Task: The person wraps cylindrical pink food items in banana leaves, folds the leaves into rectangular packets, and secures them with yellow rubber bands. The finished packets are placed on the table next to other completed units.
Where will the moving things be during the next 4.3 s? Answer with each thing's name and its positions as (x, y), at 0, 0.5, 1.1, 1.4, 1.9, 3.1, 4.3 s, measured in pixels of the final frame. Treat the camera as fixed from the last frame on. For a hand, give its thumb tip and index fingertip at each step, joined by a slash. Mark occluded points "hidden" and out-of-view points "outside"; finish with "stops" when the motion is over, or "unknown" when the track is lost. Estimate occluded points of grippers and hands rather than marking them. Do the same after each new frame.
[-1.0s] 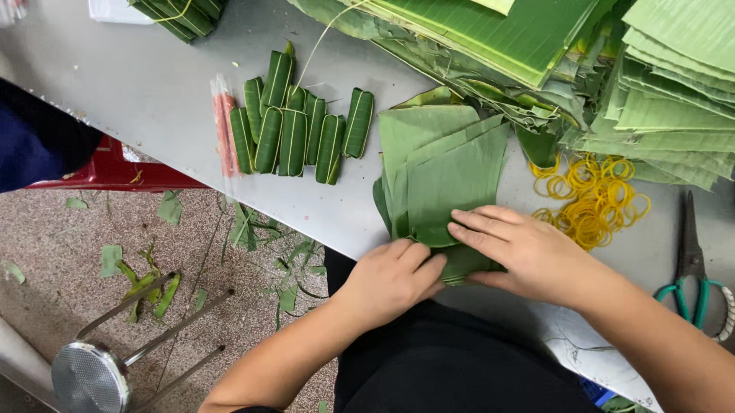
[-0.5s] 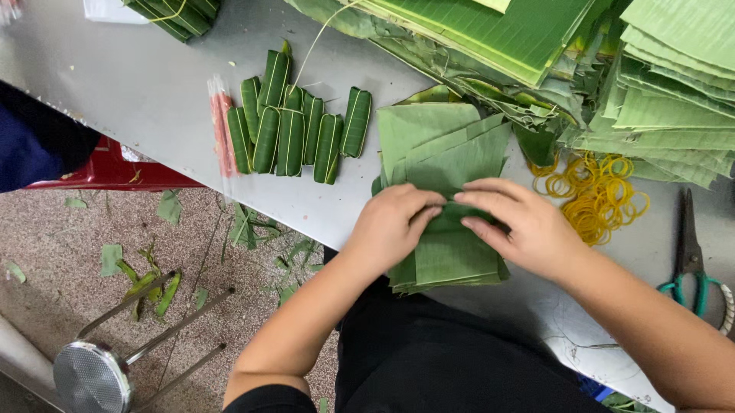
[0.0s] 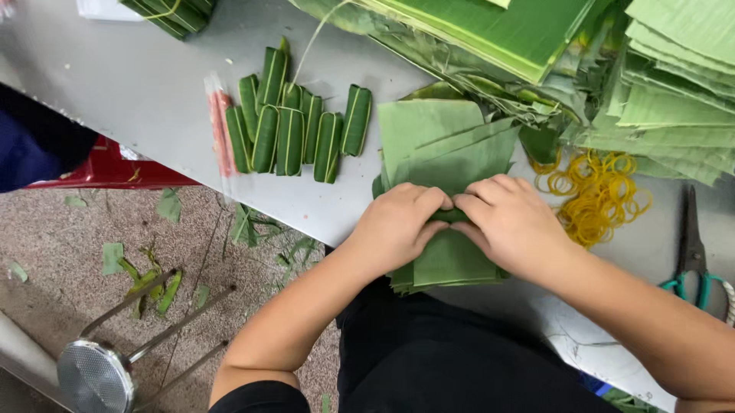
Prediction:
banana leaf wrap: (450, 213) (449, 234) (444, 227) (447, 210) (435, 191) (453, 285) (439, 282)
left hand: (442, 231)/(444, 207) (440, 254)/(435, 233) (434, 227)/(439, 206) (435, 230)/(434, 207) (438, 211)/(426, 167) (435, 332)/(435, 214) (450, 298)/(453, 232)
right hand: (458, 232)/(456, 204) (459, 253)/(449, 227) (461, 245)/(450, 219) (454, 228)/(451, 198) (451, 208)/(444, 173) (473, 320)/(466, 258) (445, 309)/(438, 273)

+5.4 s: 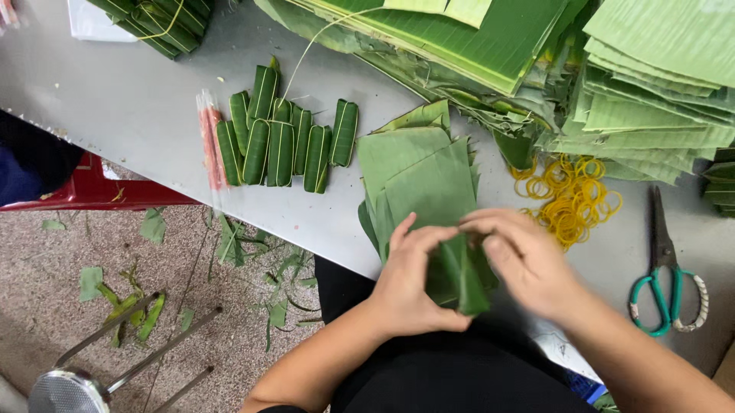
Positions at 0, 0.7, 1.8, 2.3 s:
banana leaf wrap: (462, 273) (413, 275) (361, 219) (412, 261)
yellow rubber band: hidden (457, 237) (408, 271) (406, 268)
left hand: (467, 317)/(453, 229) (412, 330)/(430, 223) (384, 264)/(348, 182) (436, 296)/(378, 214)
right hand: (484, 235)/(475, 227) (464, 233)/(452, 237) (498, 326)/(473, 313) (441, 293)/(413, 260)

